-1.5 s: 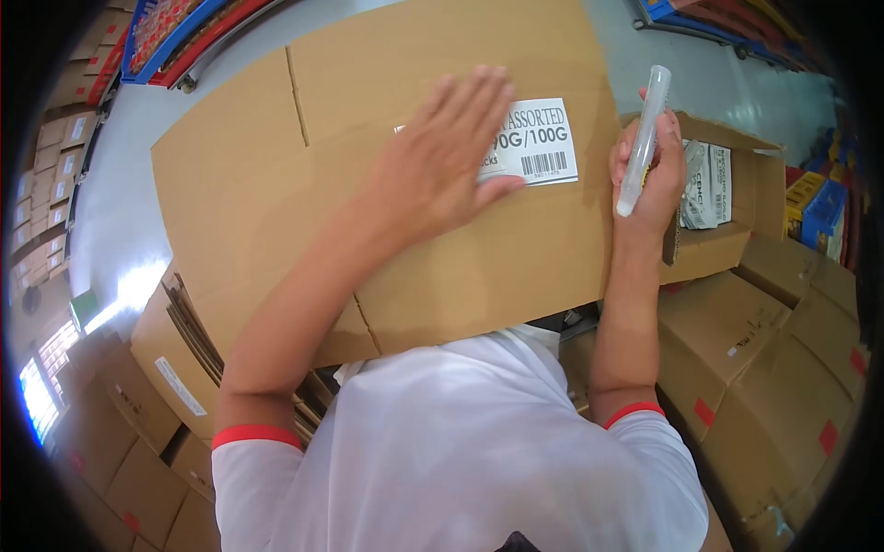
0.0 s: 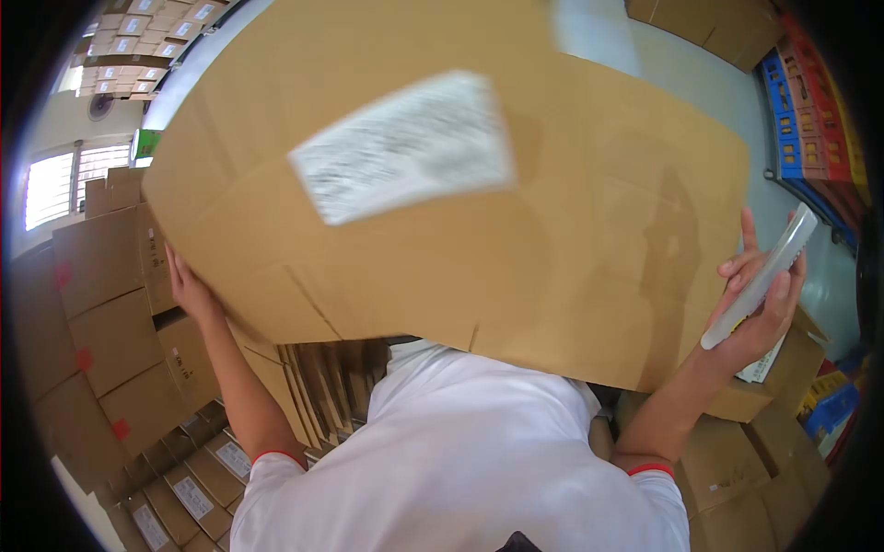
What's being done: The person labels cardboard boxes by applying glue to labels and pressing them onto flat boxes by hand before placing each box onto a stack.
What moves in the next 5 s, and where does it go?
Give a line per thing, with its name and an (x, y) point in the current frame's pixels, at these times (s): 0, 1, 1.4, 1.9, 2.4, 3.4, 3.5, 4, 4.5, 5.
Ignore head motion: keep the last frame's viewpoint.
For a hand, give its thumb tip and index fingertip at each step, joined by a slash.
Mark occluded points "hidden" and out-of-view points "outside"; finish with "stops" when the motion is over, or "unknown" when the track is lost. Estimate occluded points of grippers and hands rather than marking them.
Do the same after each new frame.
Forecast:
clear glue tube: (760, 277) (824, 383) (754, 317) (756, 316) (714, 320) (718, 227) (720, 227) (646, 262) (648, 184) (676, 202)
flattened cardboard box: (442, 200) (229, 260) stops
white printed biscuit label: hidden hidden hidden (756, 315) (758, 270) (646, 241) (637, 238) (637, 235) (628, 231) (628, 230)
left hand: (178, 255)/(171, 244) (249, 163)/(245, 145) (513, 103)/(530, 84) (499, 109)/(516, 94) (601, 204)/(651, 174) (584, 278)/(618, 265) (609, 323)/(644, 289) (610, 353)/(630, 303) (615, 350)/(647, 294) (637, 336)/(651, 285)
right hand: (789, 273)/(786, 213) (831, 351)/(825, 349) (745, 316)/(755, 323) (746, 313)/(752, 320) (722, 305)/(733, 296) (711, 219)/(715, 201) (713, 218)/(714, 201) (612, 263)/(618, 248) (617, 190)/(622, 185) (643, 199)/(648, 189)

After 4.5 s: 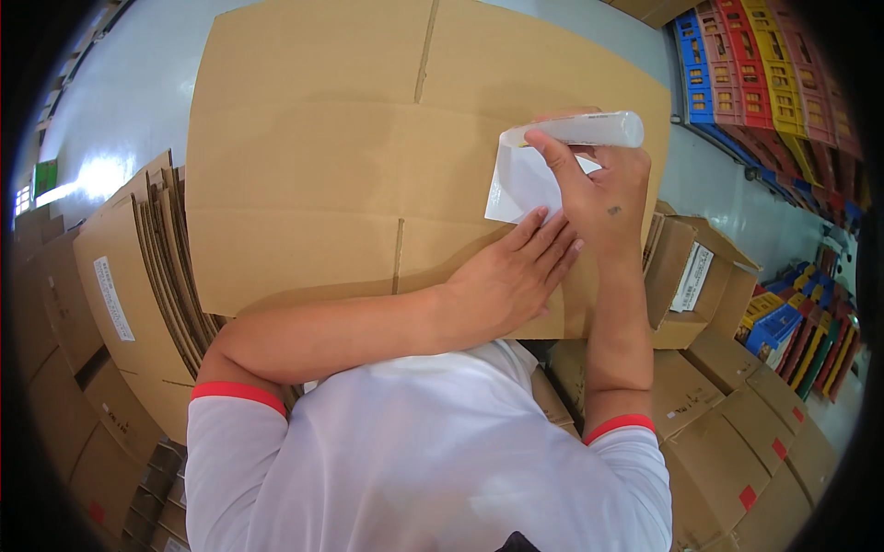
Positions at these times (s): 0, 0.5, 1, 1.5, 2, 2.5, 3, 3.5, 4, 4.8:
clear glue tube: (573, 131) (605, 148) (659, 176) (686, 207) (669, 250) (583, 214) (659, 243) (684, 267) (693, 269) (689, 222)
white printed biscuit label: (544, 182) (544, 181) (556, 189) (558, 191) (567, 193) (562, 190) (565, 194) (582, 199) (592, 135) (538, 109)
left hand: (547, 306)/(573, 245) (569, 289)/(575, 235) (568, 290)/(593, 225) (567, 287)/(597, 225) (538, 215)/(553, 200) (520, 179)/(546, 172) (525, 191)/(549, 176) (544, 209)/(558, 185) (575, 155)/(570, 111) (514, 92)/(514, 48)
right hand: (537, 139)/(542, 133) (567, 147)/(571, 137) (637, 167)/(639, 162) (668, 196)/(672, 189) (648, 244)/(652, 240) (540, 218)/(551, 208) (627, 233)/(632, 231) (662, 256)/(672, 244) (675, 255)/(675, 235) (664, 188)/(656, 185)

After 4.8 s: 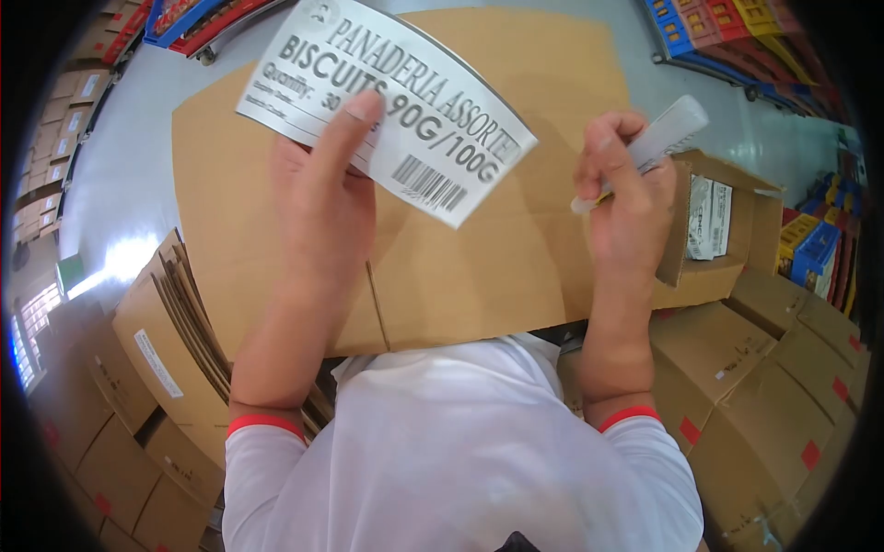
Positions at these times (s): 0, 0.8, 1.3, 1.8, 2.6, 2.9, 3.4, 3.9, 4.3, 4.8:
clear glue tube: (642, 153) (591, 150) (640, 160) (618, 156) (630, 139) (581, 141) (451, 137) (618, 172) (653, 170) (658, 178)
white printed biscuit label: (387, 108) (354, 87) (521, 160) stops
left hand: (359, 104)/(360, 60) (300, 113)/(289, 54) (445, 154)/(424, 152) (450, 156)/(431, 151) (457, 179)/(463, 130) (446, 176)/(458, 130) (409, 147)/(423, 98) (432, 286)/(445, 223) (566, 204)/(573, 118) (558, 311)/(587, 237)
right hand: (593, 125)/(590, 126) (515, 118)/(518, 123) (609, 164)/(613, 164) (597, 162)/(606, 159) (628, 145)/(633, 131) (582, 159)/(591, 132) (465, 165)/(473, 139) (616, 149)/(620, 131) (672, 151)/(662, 134) (683, 151)/(660, 120)

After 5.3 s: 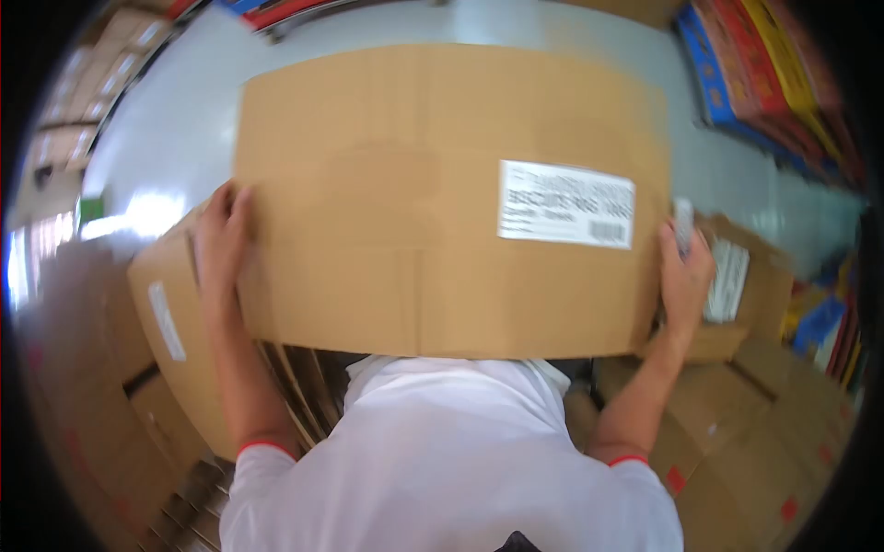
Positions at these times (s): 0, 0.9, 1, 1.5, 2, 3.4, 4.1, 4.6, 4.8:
clear glue tube: (682, 229) (653, 180) (657, 180) (634, 181) (630, 184) (716, 260) (692, 275) (700, 273) (758, 303)
flattened cardboard box: (445, 204) (209, 338) (210, 361) (210, 393) (201, 385) (180, 331) stops
white printed biscuit label: (566, 204) (178, 282) (181, 318) (178, 359) (174, 358) (172, 342) stops
left hand: (245, 190)/(233, 185) (206, 445)/(221, 455) (221, 464)/(240, 473) (203, 376)/(182, 371) (179, 354)/(159, 349) (400, 135)/(417, 102) (408, 159)/(421, 132) (406, 159)/(418, 134) (418, 162)/(432, 127)
right hand: (668, 229)/(671, 229) (630, 159)/(618, 134) (636, 157)/(625, 132) (607, 165)/(600, 139) (603, 167)/(597, 140) (708, 264)/(718, 261) (677, 285)/(689, 292) (687, 282)/(699, 285) (738, 295)/(739, 293)

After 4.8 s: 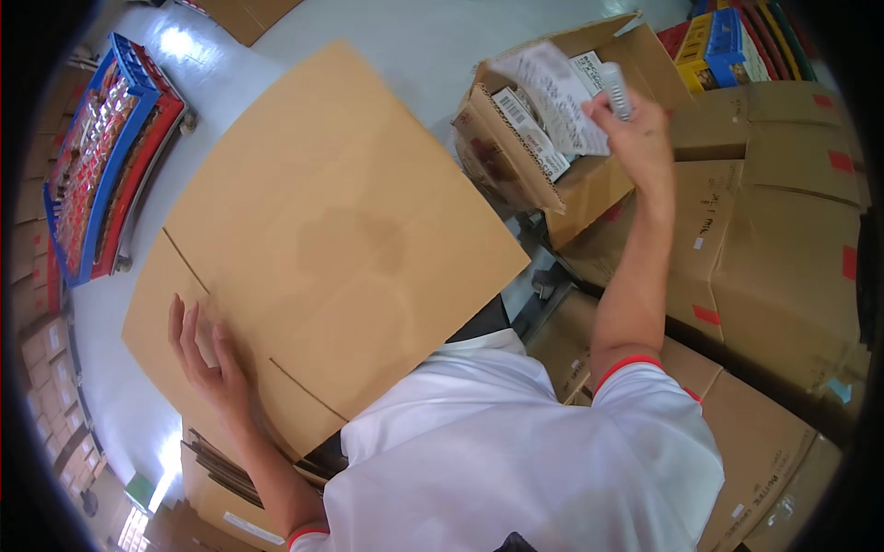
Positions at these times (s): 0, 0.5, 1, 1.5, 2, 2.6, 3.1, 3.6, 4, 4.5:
clear glue tube: (616, 94) (390, 276) (435, 181) (299, 189) (280, 298) (242, 265) (244, 241) (326, 166) (400, 129) (421, 191)
white printed biscuit label: (555, 97) (334, 235) (311, 242) (298, 267) (320, 245) (308, 255) (307, 252) (320, 247) (320, 250) (314, 253)
left hand: (211, 326)/(194, 302) (285, 292)/(297, 261) (292, 307)/(292, 294) (385, 333)/(365, 286) (406, 333)/(375, 287) (397, 327)/(366, 280) (399, 312)/(363, 262) (405, 306)/(368, 247) (405, 309)/(374, 246) (342, 290)/(326, 263)
right hand: (584, 110)/(588, 106) (387, 263)/(387, 261) (468, 124)/(392, 145) (283, 198)/(283, 177) (279, 323)/(265, 309) (241, 291)/(240, 279) (237, 263)/(241, 249) (307, 191)/(315, 171) (370, 137)/(378, 122) (398, 211)/(399, 198)

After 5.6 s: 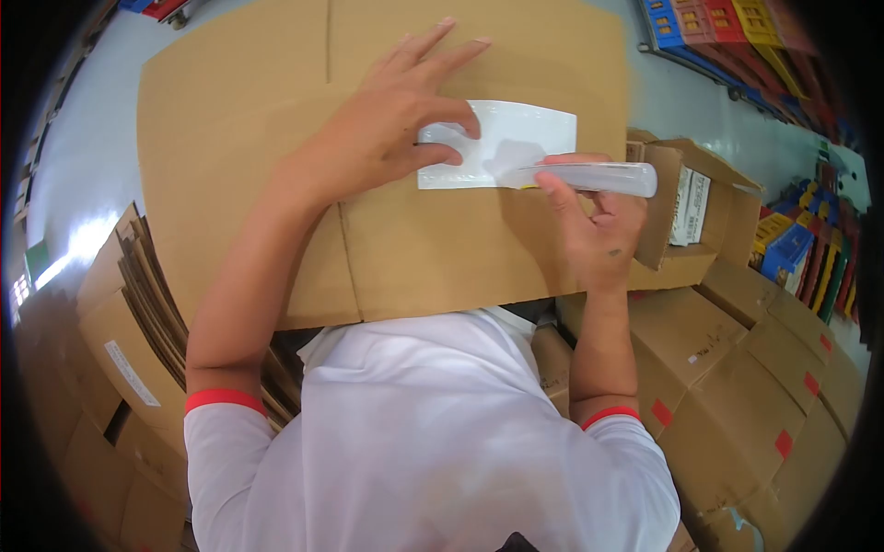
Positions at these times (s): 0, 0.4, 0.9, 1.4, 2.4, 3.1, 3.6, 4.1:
clear glue tube: (580, 177) (653, 197) (662, 222) (594, 126) (611, 129) (605, 131) (628, 121) (432, 110)
white printed biscuit label: (497, 145) (511, 148) (502, 134) outside (519, 133) stops
left hand: (447, 153)/(462, 130) (450, 147)/(469, 130) (506, 178)/(529, 140) outside (451, 128)/(431, 117) (447, 128)/(428, 119) (433, 142)/(450, 80) (407, 100)/(403, 40)
right hand: (539, 175)/(550, 167) (631, 186)/(633, 178) (618, 208)/(633, 194) (552, 96)/(545, 89) (591, 137)/(599, 133) (586, 138)/(597, 139) (615, 132)/(630, 110) (443, 146)/(445, 114)

